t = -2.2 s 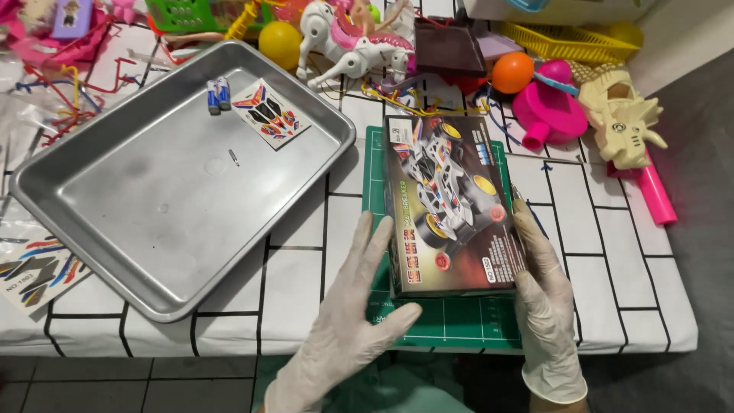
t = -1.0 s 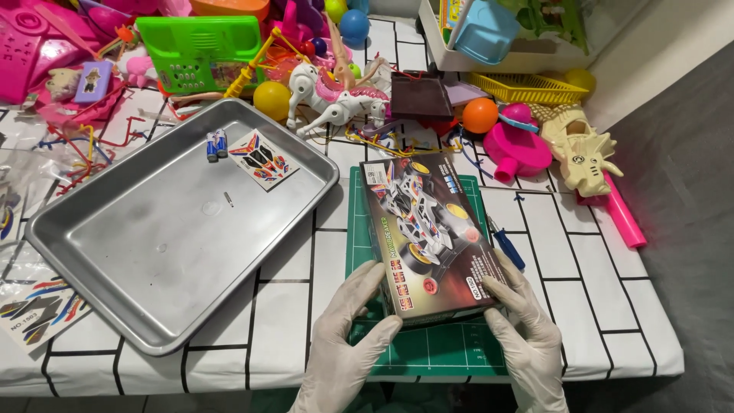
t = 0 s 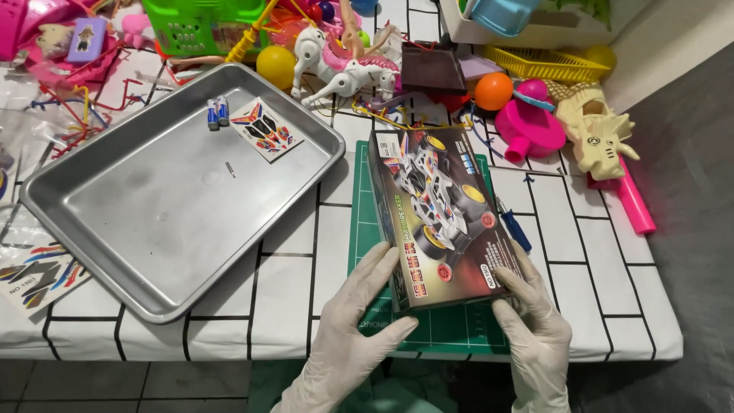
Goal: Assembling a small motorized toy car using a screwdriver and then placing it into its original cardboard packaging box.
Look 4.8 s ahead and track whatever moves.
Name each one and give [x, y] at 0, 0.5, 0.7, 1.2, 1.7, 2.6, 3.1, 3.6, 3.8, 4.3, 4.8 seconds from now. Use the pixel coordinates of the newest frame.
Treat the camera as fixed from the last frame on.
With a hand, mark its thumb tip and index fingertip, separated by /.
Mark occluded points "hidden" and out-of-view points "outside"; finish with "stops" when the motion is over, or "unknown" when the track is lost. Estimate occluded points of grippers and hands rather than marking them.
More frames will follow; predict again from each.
toy car cardboard box: [443, 217] [441, 219] [443, 217] [447, 216] [449, 210] [468, 202] [472, 206] [466, 207] [465, 208] [481, 199] [457, 210]
left hand: [414, 318]/[395, 248] [410, 311]/[398, 258] [407, 306]/[394, 259] [402, 298]/[412, 271] [402, 295]/[404, 257] [395, 278]/[406, 246] [394, 284]/[415, 250] [395, 284]/[413, 250] [393, 284]/[410, 251] [433, 244]/[424, 167] [448, 203]/[422, 154]
right hand: [494, 302]/[496, 270] [487, 308]/[496, 274] [489, 309]/[497, 276] [494, 305]/[504, 279] [487, 297]/[498, 274] [495, 300]/[512, 273] [497, 294]/[513, 274] [493, 296]/[505, 275] [492, 298]/[501, 274] [556, 247]/[566, 207] [460, 218]/[474, 175]

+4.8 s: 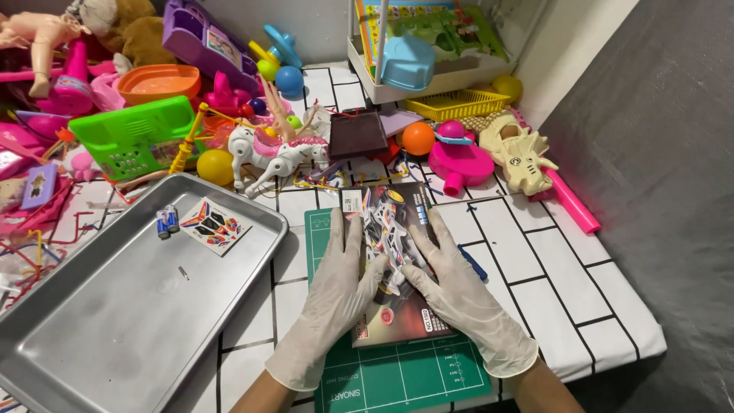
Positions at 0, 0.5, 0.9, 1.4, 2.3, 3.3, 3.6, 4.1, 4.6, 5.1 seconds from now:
toy car cardboard box: [397, 262] [399, 263] [387, 265] [385, 253] [400, 259] [397, 258] [396, 258] [396, 256] [400, 254] [404, 255]
blue-handled screwdriver: [473, 265] [467, 259] [463, 255] [263, 250] [237, 259] stops
left hand: [386, 257]/[356, 216] [367, 249]/[339, 210] [364, 258]/[331, 217] [358, 253]/[340, 234] [371, 249]/[343, 240] [363, 244]/[347, 235] [360, 245]/[344, 235] [373, 247]/[351, 234] stops
right hand: [403, 267]/[409, 224] [450, 248]/[447, 217] [475, 272]/[466, 245] [288, 251]/[264, 241] [421, 244]/[434, 224] [415, 250]/[423, 231] [411, 247]/[415, 230] [408, 243]/[409, 219] [424, 246]/[424, 218] [429, 245]/[430, 218]

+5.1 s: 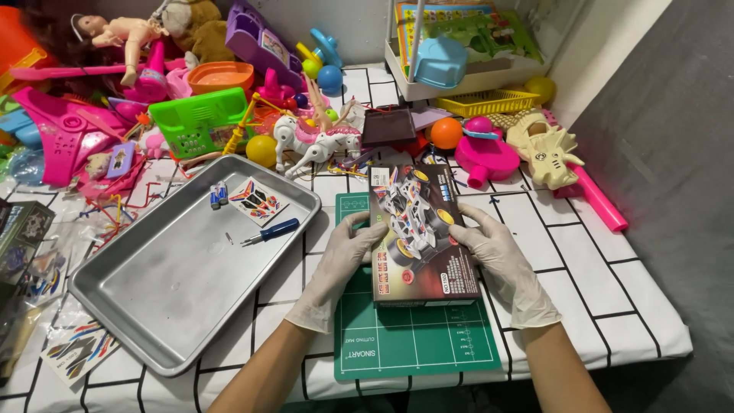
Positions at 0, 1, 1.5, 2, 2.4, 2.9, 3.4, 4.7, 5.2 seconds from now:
toy car cardboard box: [422, 233] [418, 232] [419, 235] [422, 242] [426, 237] [426, 235] [422, 225] outside hidden
left hand: [390, 223]/[374, 217] [376, 215]/[364, 196] [377, 227]/[365, 207] [379, 223]/[363, 200] [375, 211]/[367, 197] [372, 211]/[367, 199] [369, 213]/[363, 199] outside unknown
right hand: [446, 225]/[449, 203] [449, 233]/[455, 206] [462, 256]/[472, 230] [465, 263]/[473, 236] [472, 254]/[476, 229] [469, 254]/[475, 232] [462, 234]/[467, 216] unknown

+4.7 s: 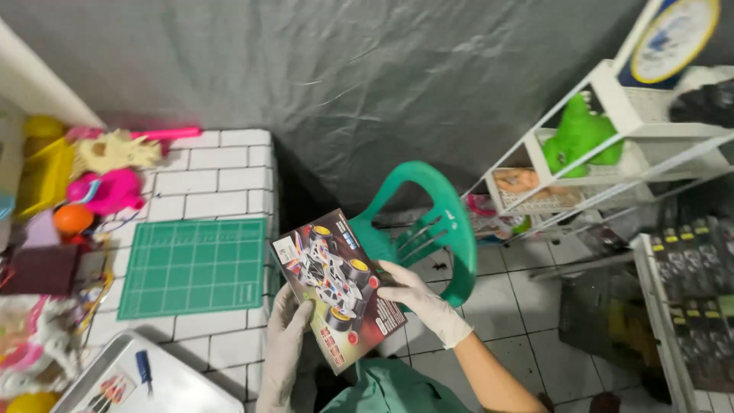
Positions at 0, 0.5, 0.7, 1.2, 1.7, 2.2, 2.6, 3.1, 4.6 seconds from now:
toy car cardboard box: [338, 288] [527, 295] [566, 302] [639, 310] [696, 335] outside outside outside hidden
left hand: [309, 302]/[302, 281] [499, 287]/[482, 264] [549, 295]/[530, 271] [622, 319]/[605, 288] [685, 343]/[672, 316] [636, 300]/[620, 298] [634, 297]/[634, 301] [631, 290]/[628, 297] [634, 253]/[618, 226]
right hand: [378, 289]/[374, 262] [578, 350]/[555, 311] [611, 369]/[592, 329] [635, 373]/[630, 363] [669, 396]/[675, 400] outside outside outside [555, 344]/[552, 337]

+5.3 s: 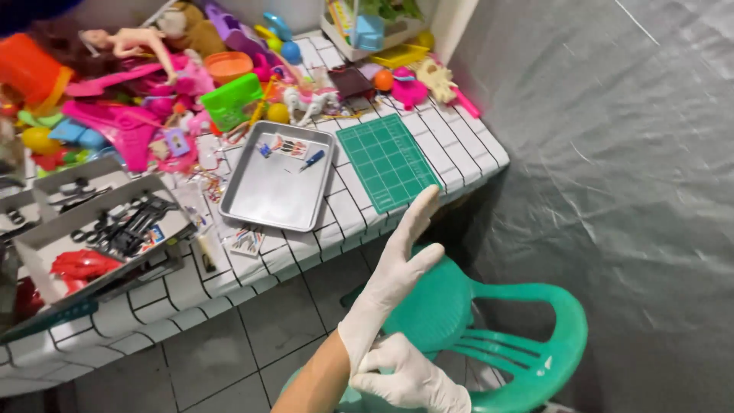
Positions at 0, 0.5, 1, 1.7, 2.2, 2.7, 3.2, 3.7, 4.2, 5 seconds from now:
left hand: [439, 247]/[434, 190] [395, 217]/[404, 221] [325, 228]/[334, 219] [288, 210]/[290, 215] [263, 207]/[272, 203] [243, 202]/[251, 202] [300, 140]/[310, 141] [357, 136]/[352, 140] [369, 139]/[356, 143] [369, 162]/[359, 157]
right hand: [348, 378]/[360, 384] [369, 310]/[368, 321] [378, 229]/[374, 220] [320, 197]/[339, 210] [290, 195]/[289, 204] [260, 203]/[262, 211] [350, 126]/[344, 134] [404, 133]/[407, 120] [399, 132]/[408, 122] [410, 136]/[408, 129]

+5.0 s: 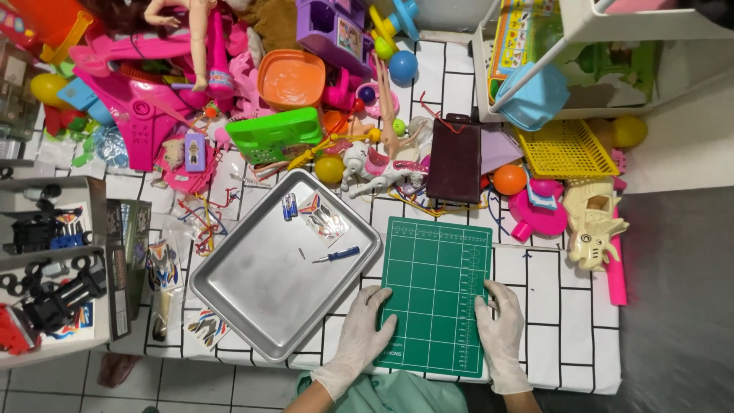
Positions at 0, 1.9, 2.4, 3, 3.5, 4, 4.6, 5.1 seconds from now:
small orange and black sticker sheet: [325, 219] [325, 219] [325, 219] [325, 219] [315, 217] [263, 335] [242, 337] [193, 327]
right hand: [477, 298]/[485, 280] [474, 331]/[471, 325] [426, 264]/[415, 256] [397, 187]/[394, 187] [336, 238]/[334, 229] [276, 330]/[284, 327] [310, 232]/[298, 213] [321, 213]/[315, 210]

